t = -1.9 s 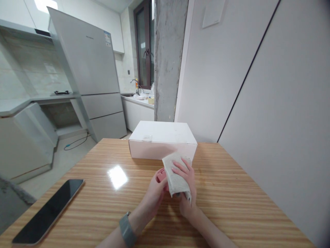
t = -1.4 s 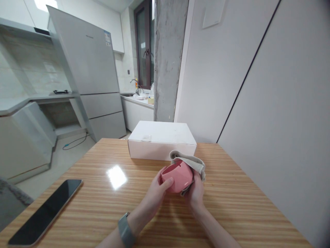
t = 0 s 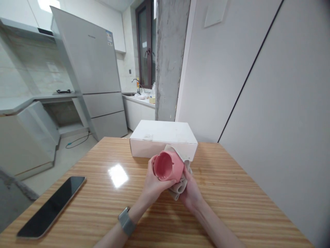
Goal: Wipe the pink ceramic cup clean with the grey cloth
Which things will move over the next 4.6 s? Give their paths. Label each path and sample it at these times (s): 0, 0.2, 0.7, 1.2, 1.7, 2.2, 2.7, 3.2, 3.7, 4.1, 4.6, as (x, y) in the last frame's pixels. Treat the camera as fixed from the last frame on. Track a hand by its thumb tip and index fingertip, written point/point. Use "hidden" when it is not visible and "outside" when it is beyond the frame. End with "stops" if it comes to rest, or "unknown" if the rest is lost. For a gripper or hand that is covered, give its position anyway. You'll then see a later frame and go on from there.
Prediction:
pink ceramic cup: (168, 168) (168, 167) (165, 166) (191, 174) (214, 174) (217, 178) (213, 176) stops
grey cloth: (180, 175) (184, 173) (207, 191) (233, 226) (239, 233) (239, 233) (242, 230) stops
left hand: (176, 180)/(159, 157) (175, 181)/(158, 156) (172, 177)/(156, 157) (201, 189)/(185, 161) (227, 191)/(211, 164) (224, 188)/(216, 169) (161, 216)/(162, 225) (156, 218)/(157, 227) stops
right hand: (181, 164)/(175, 169) (184, 163)/(178, 165) (215, 180)/(205, 180) (242, 216)/(234, 192) (251, 224)/(244, 211) (244, 212)/(241, 201) (175, 216)/(176, 228) (173, 218)/(175, 231) (174, 220)/(175, 231) stops

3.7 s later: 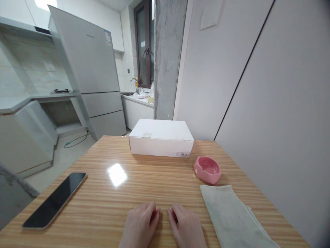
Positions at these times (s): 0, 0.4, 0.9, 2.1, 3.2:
left hand: (154, 208)/(155, 216) (155, 208)/(155, 217) (154, 208)/(154, 216) (154, 209)/(154, 217) (218, 184)/(206, 161)

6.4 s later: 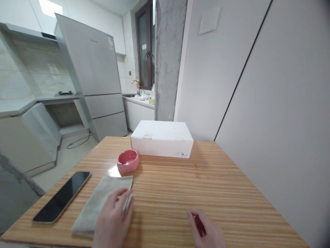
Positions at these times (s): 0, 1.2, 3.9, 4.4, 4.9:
pink ceramic cup: (128, 161) (128, 161) (167, 163) stops
grey cloth: (103, 203) (106, 205) (106, 205) (108, 204) (127, 199)
left hand: (131, 201)/(132, 193) (170, 214)/(164, 225) (173, 170)/(167, 154) (117, 231)/(124, 198) (124, 202)/(130, 199)
right hand: (186, 214)/(186, 220) (170, 214)/(172, 228) (172, 215)/(176, 232) (171, 215)/(176, 231) (180, 200)/(167, 207)

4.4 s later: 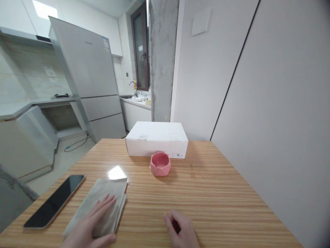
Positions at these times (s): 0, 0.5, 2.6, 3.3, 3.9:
pink ceramic cup: (160, 164) (160, 164) hidden (156, 179) (165, 172)
grey cloth: (100, 208) (119, 202) (159, 177) (162, 180) (171, 176)
left hand: (110, 235)/(117, 201) (115, 205)/(123, 202) (156, 162)/(161, 166) (155, 160)/(164, 169) (160, 170)/(166, 163)
right hand: (164, 216)/(169, 232) (172, 201)/(160, 208) (162, 192)/(154, 179) (159, 192)/(154, 184) (169, 186)/(162, 180)

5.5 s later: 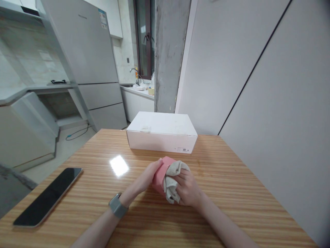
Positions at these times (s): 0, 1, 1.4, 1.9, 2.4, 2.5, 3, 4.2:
pink ceramic cup: (165, 176) (167, 175) (175, 170) (168, 175) (172, 175) (169, 178) (173, 175) (172, 172)
grey cloth: (174, 180) (176, 180) (186, 173) (178, 181) (183, 182) (180, 186) (185, 180) (185, 177)
left hand: (162, 158)/(168, 165) (163, 158)/(171, 163) (167, 164)/(175, 161) (165, 162)/(167, 173) (162, 159)/(174, 163) (162, 159)/(174, 168) (167, 167)/(177, 171) (162, 162)/(172, 163)
right hand: (171, 189)/(165, 185) (173, 189)/(165, 181) (181, 182)/(176, 177) (174, 188)/(169, 185) (180, 190)/(172, 185) (178, 191)/(168, 188) (181, 189)/(172, 184) (181, 187)/(174, 181)

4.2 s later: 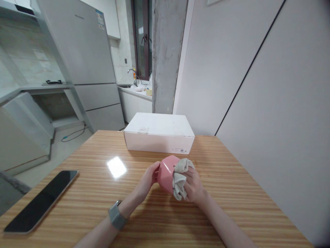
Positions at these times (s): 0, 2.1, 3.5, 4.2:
pink ceramic cup: (170, 174) (170, 173) (160, 163) (165, 178)
grey cloth: (181, 178) (180, 178) (188, 156) (173, 162)
left hand: (160, 163)/(170, 164) (165, 165)/(172, 173) (153, 155)/(156, 155) (156, 159)/(164, 163)
right hand: (178, 188)/(171, 182) (177, 187)/(172, 183) (189, 159)/(186, 159) (175, 162)/(170, 158)

